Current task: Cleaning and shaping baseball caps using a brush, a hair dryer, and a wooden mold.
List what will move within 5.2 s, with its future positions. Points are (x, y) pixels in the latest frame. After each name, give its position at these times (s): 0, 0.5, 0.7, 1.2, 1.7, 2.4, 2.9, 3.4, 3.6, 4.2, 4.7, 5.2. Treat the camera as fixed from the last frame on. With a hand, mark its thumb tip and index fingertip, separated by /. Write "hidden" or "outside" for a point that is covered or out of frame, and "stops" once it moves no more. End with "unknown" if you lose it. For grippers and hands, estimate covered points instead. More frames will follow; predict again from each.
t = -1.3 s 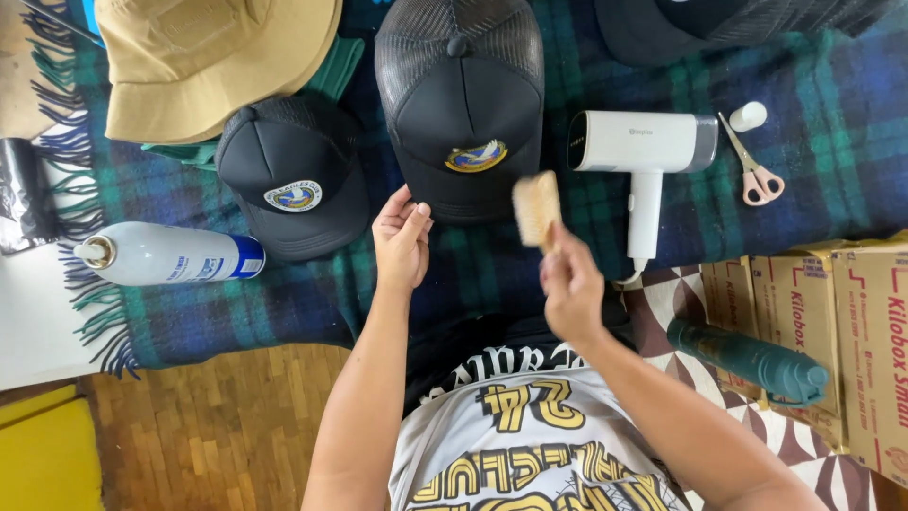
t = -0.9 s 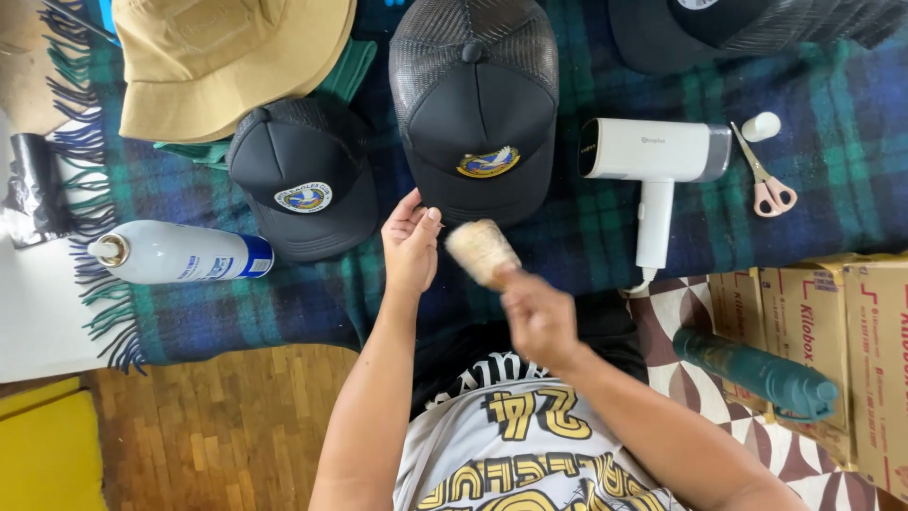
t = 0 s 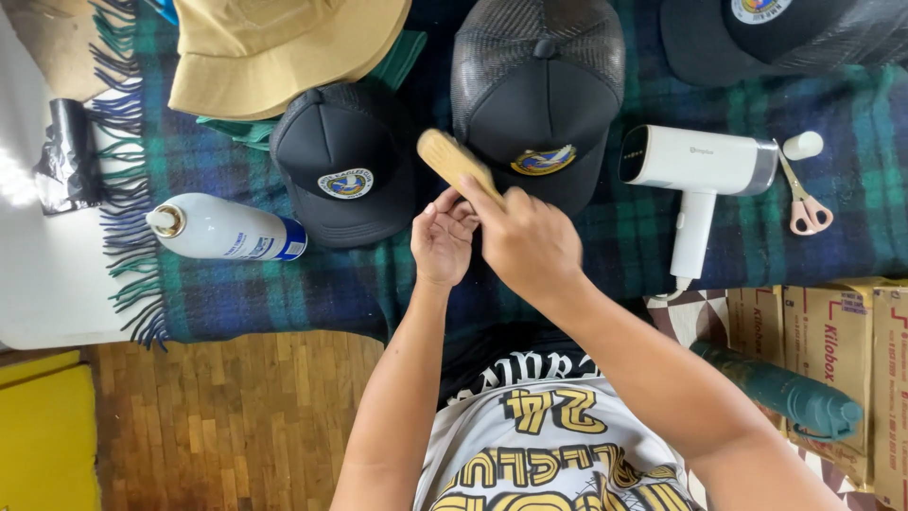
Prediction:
wooden bristle brush: (465, 173) (498, 217) (562, 222) (533, 263) (525, 264) (490, 190) (601, 205) (552, 241) (590, 197) (541, 263) (779, 184) (757, 181)
left hand: (426, 206)/(460, 180) (431, 206)/(464, 180) (460, 211)/(469, 183) (480, 208)/(473, 181) (478, 208)/(471, 183) (413, 209)/(469, 188) (426, 207)/(466, 186) (436, 206)/(474, 183) (441, 206)/(476, 182) (461, 213)/(473, 189) (482, 208)/(486, 183) outside
right hand: (497, 212)/(466, 182) (526, 253)/(502, 232) (586, 254)/(575, 244) (553, 293)/(545, 276) (544, 298)/(538, 281) (515, 228)/(494, 201) (613, 240)/(611, 230) (569, 282)/(562, 279) (605, 234)/(596, 229) (579, 311)/(569, 321) (768, 217)/(777, 207) (683, 223)/(696, 212)

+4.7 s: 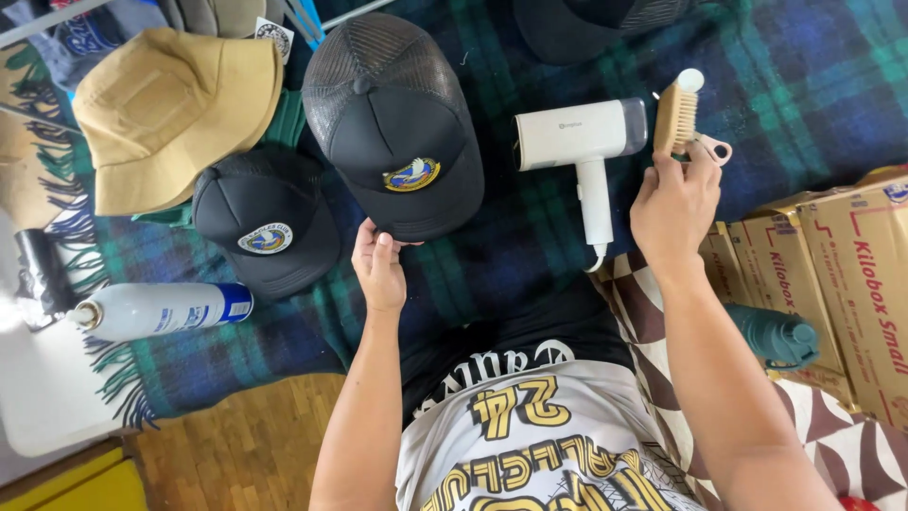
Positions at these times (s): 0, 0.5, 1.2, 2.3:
wooden bristle brush: (672, 135) (652, 137) stops
white hair dryer-style steamer: (585, 145) (589, 144) (571, 189) (529, 208)
left hand: (385, 233)/(388, 209) (308, 50)/(315, 17) (296, 3)/(363, 34) (428, 243)/(356, 189)
right hand: (655, 170)/(659, 160) (574, 197)/(590, 184) (545, 226)/(548, 202) (502, 250)/(494, 243)

